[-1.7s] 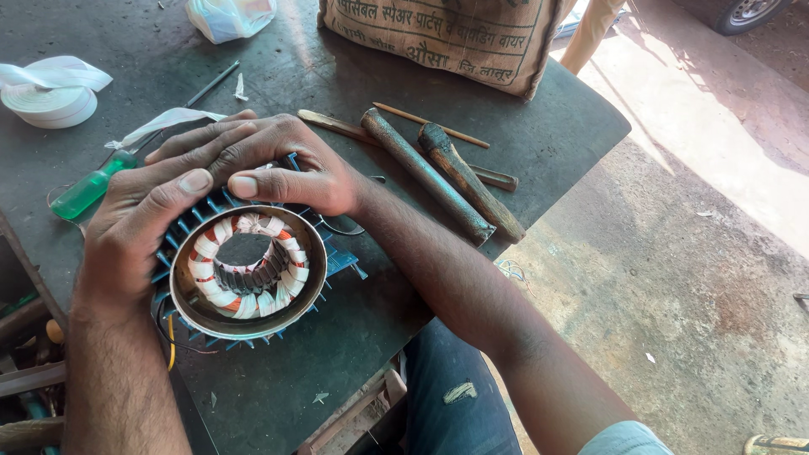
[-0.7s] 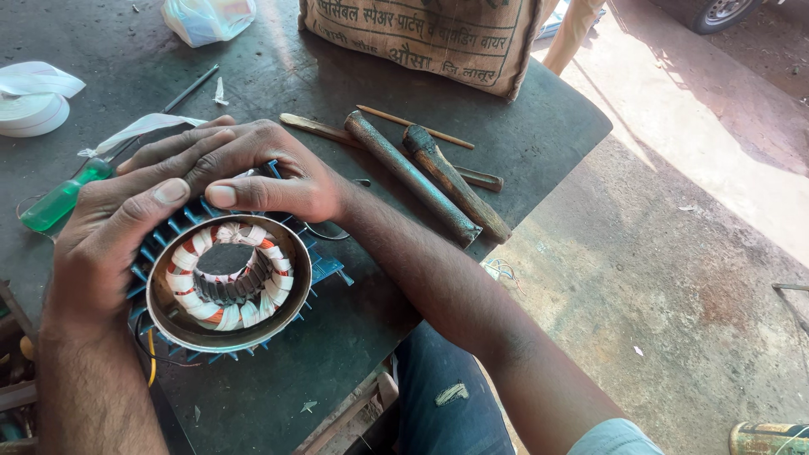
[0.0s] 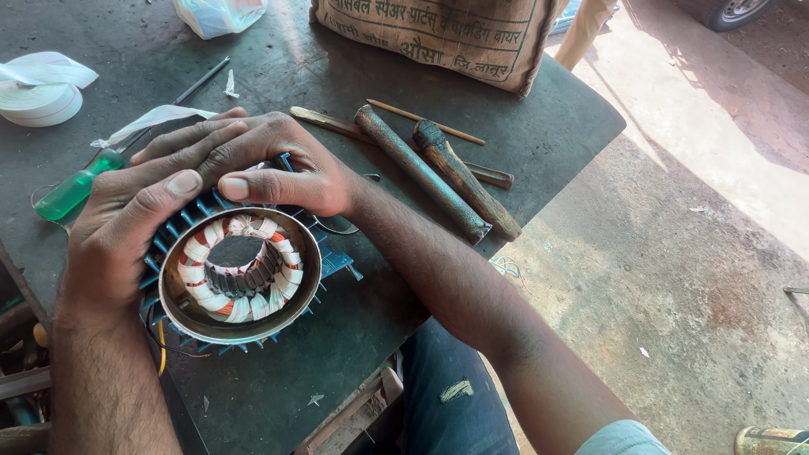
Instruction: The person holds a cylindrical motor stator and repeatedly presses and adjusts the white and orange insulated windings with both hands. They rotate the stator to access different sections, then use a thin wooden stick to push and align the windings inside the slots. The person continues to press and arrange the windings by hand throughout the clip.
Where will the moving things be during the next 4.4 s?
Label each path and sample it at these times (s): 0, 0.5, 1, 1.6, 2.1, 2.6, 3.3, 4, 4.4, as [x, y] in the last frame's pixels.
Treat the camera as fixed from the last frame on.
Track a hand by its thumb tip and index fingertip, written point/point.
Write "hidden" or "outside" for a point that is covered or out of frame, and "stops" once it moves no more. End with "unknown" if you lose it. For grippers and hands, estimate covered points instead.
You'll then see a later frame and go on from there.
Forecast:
blue finned motor stator with windings: [239, 262] [240, 262] [239, 263] [238, 264] [238, 265] [237, 266] [233, 271] [213, 235] [222, 258]
right hand: [233, 193]/[194, 185] [236, 194]/[189, 183] [235, 195]/[193, 186] [233, 192]/[192, 184] [232, 195]/[189, 184] [232, 199]/[187, 187] [244, 215]/[197, 198] [209, 156]/[182, 156] [222, 191]/[176, 181]

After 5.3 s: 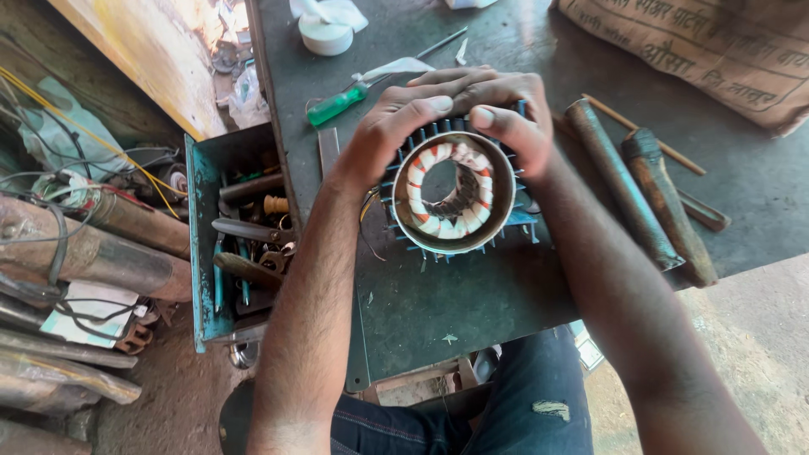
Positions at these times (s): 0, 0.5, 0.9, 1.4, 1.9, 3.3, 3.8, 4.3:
blue finned motor stator with windings: [453, 186] [454, 189] [454, 189] [457, 186] [461, 200] [471, 183] [477, 195] [470, 208]
left hand: [436, 104]/[480, 87] [436, 109]/[482, 92] [436, 112]/[481, 91] [436, 106]/[485, 92] [446, 124]/[476, 113] [428, 130]/[440, 112] [451, 127]/[476, 128] [454, 139]/[481, 126]
right hand: [483, 124]/[446, 111] [478, 129]/[439, 113] [481, 131]/[438, 110] [482, 126]/[443, 110] [488, 141]/[458, 129] unknown

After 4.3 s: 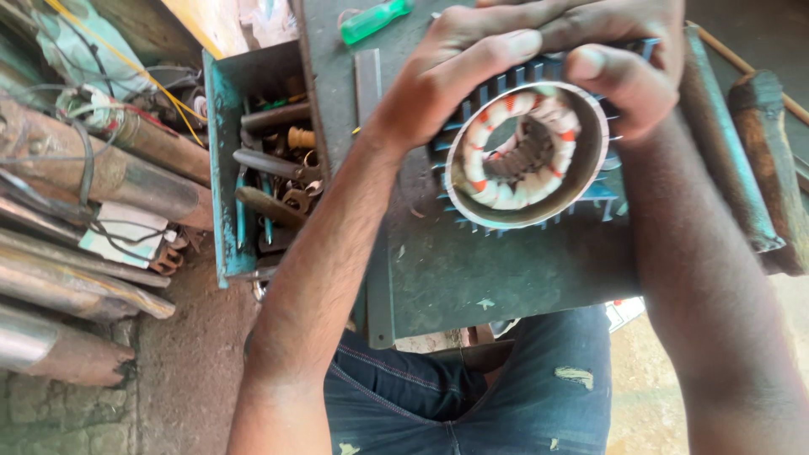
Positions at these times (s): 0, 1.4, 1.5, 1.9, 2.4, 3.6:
blue finned motor stator with windings: [528, 143] [553, 165] [563, 165] [540, 169] [506, 171] [549, 181]
left hand: [520, 42]/[559, 26] [521, 189]/[586, 114] [534, 177]/[597, 83] [502, 174]/[548, 126] [460, 177]/[513, 123] [530, 168]/[568, 132]
right hand: [584, 67]/[530, 42] [550, 230]/[526, 161] [567, 227]/[597, 123] [502, 270]/[692, 207] [471, 248]/[615, 192] [515, 247]/[686, 183]

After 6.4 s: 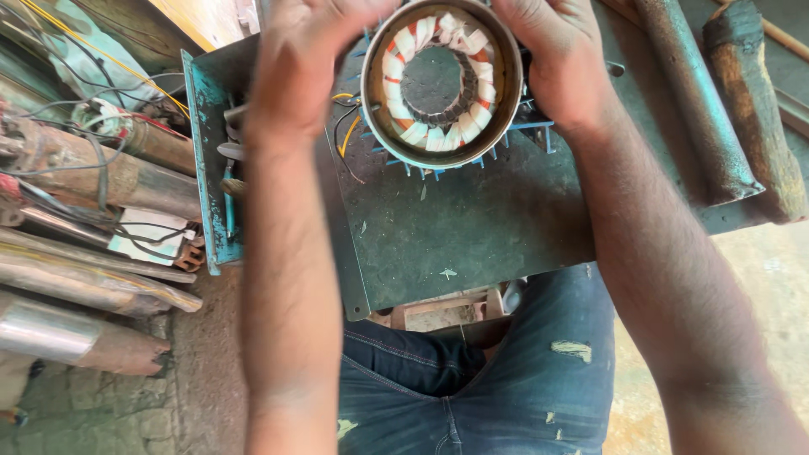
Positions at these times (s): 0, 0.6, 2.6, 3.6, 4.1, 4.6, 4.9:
blue finned motor stator with windings: [441, 86] [417, 104] [466, 125] [464, 144] [461, 149] [466, 172] [472, 169]
right hand: outside/[483, 12] [471, 26]/[444, 13] unknown

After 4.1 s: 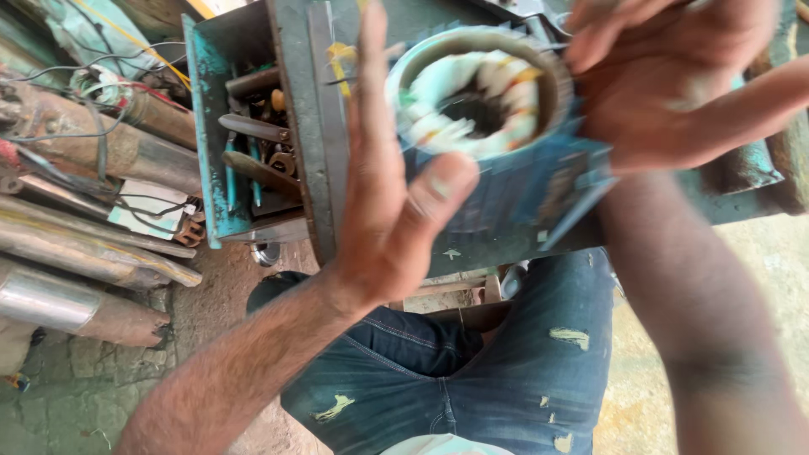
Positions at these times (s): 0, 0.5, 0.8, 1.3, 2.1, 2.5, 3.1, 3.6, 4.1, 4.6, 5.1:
blue finned motor stator with windings: [490, 133] [491, 157] [496, 154] [463, 146] [481, 181] [463, 198] [533, 162] [563, 167] [573, 160] [565, 159] [505, 145]
steel ruler: [324, 114] [324, 114] [324, 114] [278, 119] [326, 133] stops
left hand: [454, 164]/[373, 19] [409, 160]/[410, 80] [441, 162]/[457, 107] [434, 156]/[438, 102] [434, 170]/[469, 85] [389, 218]/[389, 121] [485, 97]/[525, 21] [531, 127]/[592, 42] [489, 71]/[589, 62] [487, 59]/[589, 58] [453, 223]/outside

